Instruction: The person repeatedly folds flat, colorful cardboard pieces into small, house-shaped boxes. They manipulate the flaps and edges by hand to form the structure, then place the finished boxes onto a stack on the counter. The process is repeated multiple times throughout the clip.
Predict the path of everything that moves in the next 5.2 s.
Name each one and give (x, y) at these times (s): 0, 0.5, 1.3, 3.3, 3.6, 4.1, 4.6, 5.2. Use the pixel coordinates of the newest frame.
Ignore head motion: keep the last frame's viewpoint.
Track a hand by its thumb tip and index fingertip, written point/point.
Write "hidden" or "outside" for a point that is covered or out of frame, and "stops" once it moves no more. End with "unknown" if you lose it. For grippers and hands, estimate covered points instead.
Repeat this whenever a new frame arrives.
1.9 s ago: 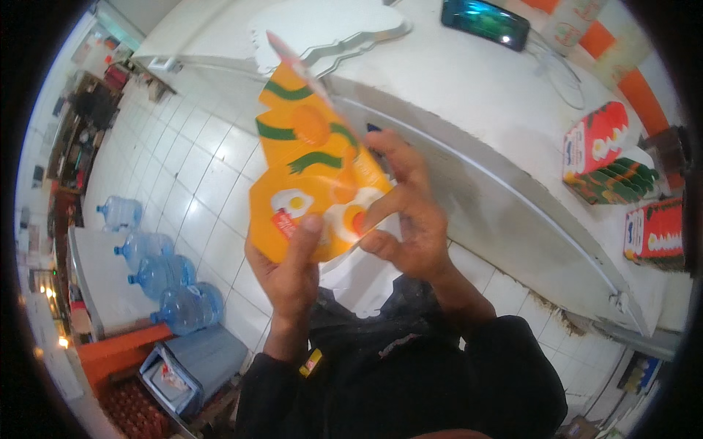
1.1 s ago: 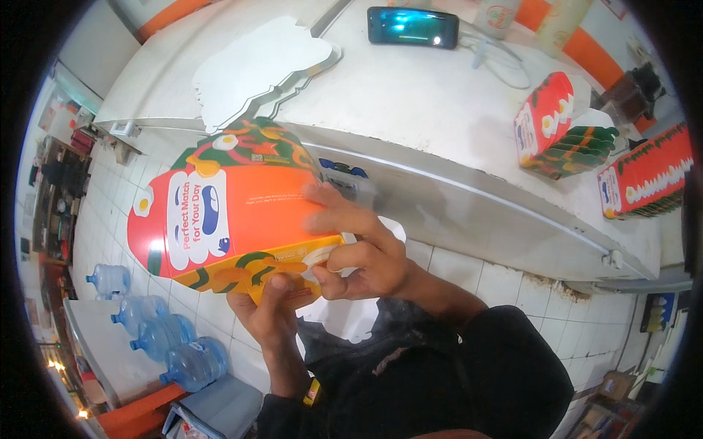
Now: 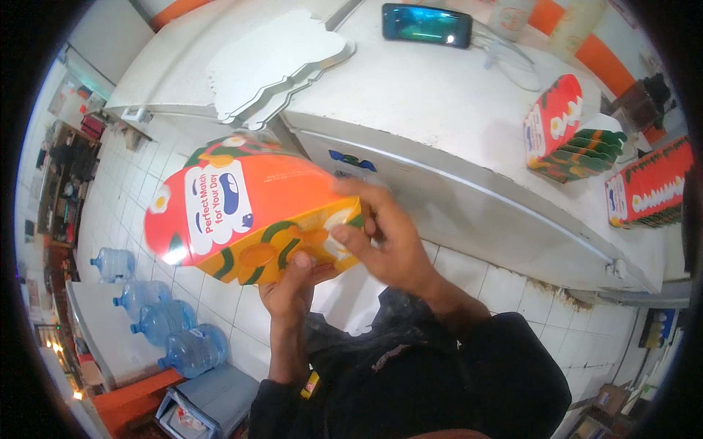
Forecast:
colorful cardboard box: (258, 214) (265, 211) (272, 215) (311, 210) (311, 211) (309, 217) (319, 231) (326, 224)
left hand: (300, 259)/(294, 222) (293, 257)/(286, 223) (294, 234)/(268, 212) (321, 257)/(318, 239) (322, 260)/(320, 244) (322, 264)/(314, 242) (332, 286)/(321, 250) (322, 308)/(334, 252)
right hand: (337, 239)/(336, 189) (347, 257)/(345, 223) (364, 230)/(359, 197) (333, 259)/(330, 212) (340, 253)/(332, 227) (347, 260)/(333, 235) (356, 270)/(332, 233) (354, 292)/(338, 259)

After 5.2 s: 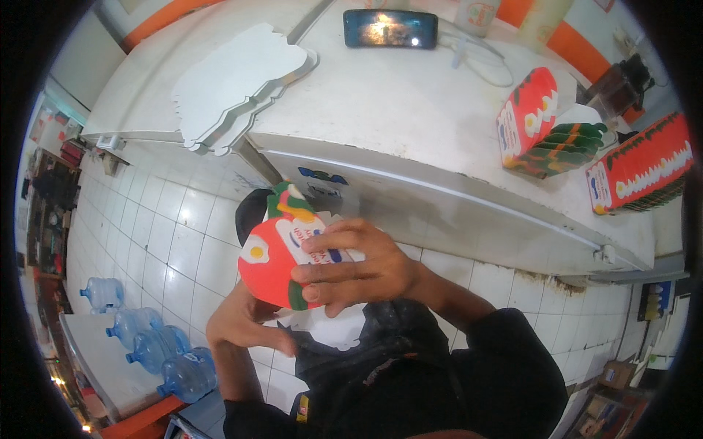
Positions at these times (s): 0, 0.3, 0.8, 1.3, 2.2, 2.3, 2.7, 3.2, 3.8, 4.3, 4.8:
colorful cardboard box: (294, 252) (288, 254) (310, 262) (318, 260) (280, 257) (277, 244) (291, 221) (288, 231) (276, 238) (262, 235) (267, 242)
left hand: (299, 337)/(306, 279) (297, 352)/(296, 287) (301, 305)/(300, 244) (297, 292)/(311, 253) (262, 266)/(271, 233) (276, 263)/(273, 235) (306, 260)/(301, 246) (281, 296)/(289, 246) (289, 286)/(269, 240) (293, 281)/(273, 250) (304, 275)/(284, 247)
right hand: (332, 316)/(310, 287) (337, 297)/(320, 249) (336, 266)/(331, 205) (326, 284)/(322, 222) (325, 291)/(316, 282) (324, 289)/(320, 273) (332, 248)/(347, 244) (333, 262)/(347, 240) (323, 251)/(326, 225) (318, 272)/(324, 230) (331, 259)/(328, 222)

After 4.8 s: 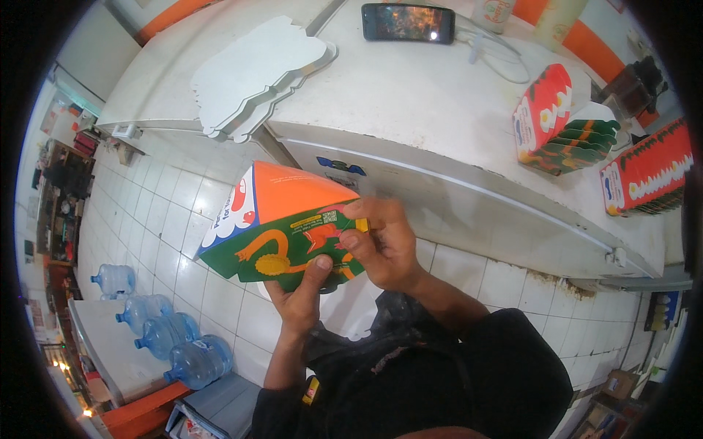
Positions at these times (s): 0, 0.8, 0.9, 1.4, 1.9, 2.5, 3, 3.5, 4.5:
colorful cardboard box: (286, 225) (331, 235) (328, 244) (336, 261) (330, 256) (301, 216) (302, 206) (289, 211) (319, 232)
left hand: (321, 259)/(302, 231) (334, 265)/(332, 237) (333, 261)/(334, 236) (335, 267)/(340, 247) (330, 254)/(329, 244) (309, 226)/(306, 212) (308, 226)/(309, 214) (311, 236)/(308, 220) (339, 282)/(346, 262)
right hand: (348, 244)/(347, 207) (338, 245)/(327, 191) (339, 241)/(329, 199) (344, 244)/(334, 223) (344, 228)/(341, 220) (357, 212)/(354, 196) (326, 237)/(324, 189) (325, 234)/(313, 205) (347, 286)/(310, 192)

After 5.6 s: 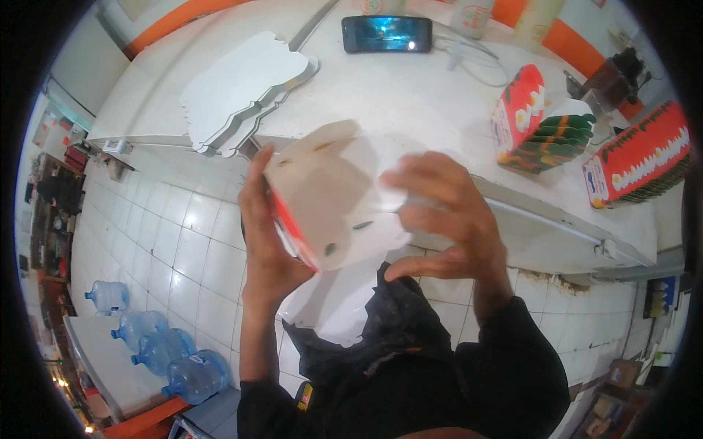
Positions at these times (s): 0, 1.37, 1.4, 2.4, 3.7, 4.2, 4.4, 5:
colorful cardboard box: (330, 198) (565, 103) (564, 109) (555, 111) (553, 102) (552, 102) (552, 99) (540, 91)
short stack of nested boxes: (540, 127) (555, 132) (555, 134) (545, 132) (551, 127) (550, 126) (545, 124) (539, 115)
left hand: (347, 238)/(267, 158) (527, 174)/(515, 96) (527, 174)/(515, 96) (525, 168)/(507, 89) (528, 170)/(503, 88) (528, 170)/(505, 86) (526, 169)/(503, 87) (519, 168)/(485, 82)
right hand: (395, 276)/(395, 204) (560, 109)/(560, 97) (553, 118)/(555, 103) (573, 165)/(591, 154) (624, 155)/(632, 113) (633, 101)/(627, 81) (579, 88)/(567, 77) (564, 56)/(549, 40)

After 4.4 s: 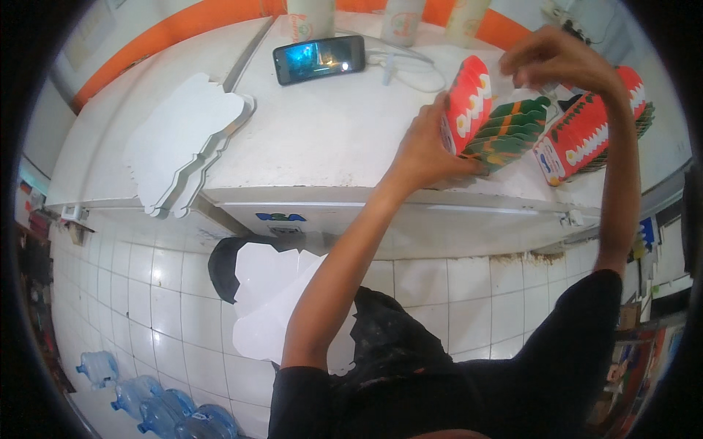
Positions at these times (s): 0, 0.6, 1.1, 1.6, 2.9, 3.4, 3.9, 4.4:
colorful cardboard box: (286, 302) (286, 302) (298, 303) (297, 306) (256, 301) (256, 327) (240, 295) (208, 298)
left hand: (479, 171)/(444, 94) (472, 173)/(426, 93) (248, 330)/(224, 319) (256, 335)/(246, 331) (238, 378)/(247, 311) (242, 390)/(250, 331) (228, 334)/(216, 308) (255, 351)/(224, 324)
right hand: (523, 83)/(509, 73) (505, 53)/(488, 38) (334, 276)/(335, 245) (322, 259)/(328, 251) (275, 360)/(247, 314) (289, 352)/(273, 343) (284, 329)/(288, 319) (289, 334)/(292, 322)

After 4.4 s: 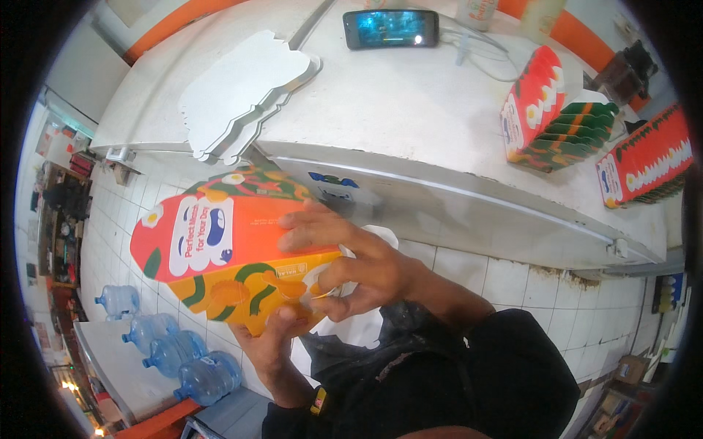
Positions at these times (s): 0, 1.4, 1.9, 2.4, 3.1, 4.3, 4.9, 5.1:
colorful cardboard box: (242, 247) (218, 260) (231, 262) (243, 244) (253, 242) (327, 251) (324, 255) (305, 238)
left hand: (277, 308)/(253, 275) (273, 304)/(242, 277) (291, 310)/(264, 272) (282, 291)/(261, 266) (301, 271)/(285, 251) (323, 297)/(321, 264) (313, 312)/(305, 265) (290, 281)/(289, 264)
right hand: (316, 298)/(321, 286) (310, 276)/(317, 257) (308, 263)/(294, 206) (320, 274)/(304, 234) (331, 247)/(326, 204) (326, 280)/(308, 219) (356, 251)/(340, 236) (330, 274)/(319, 259)

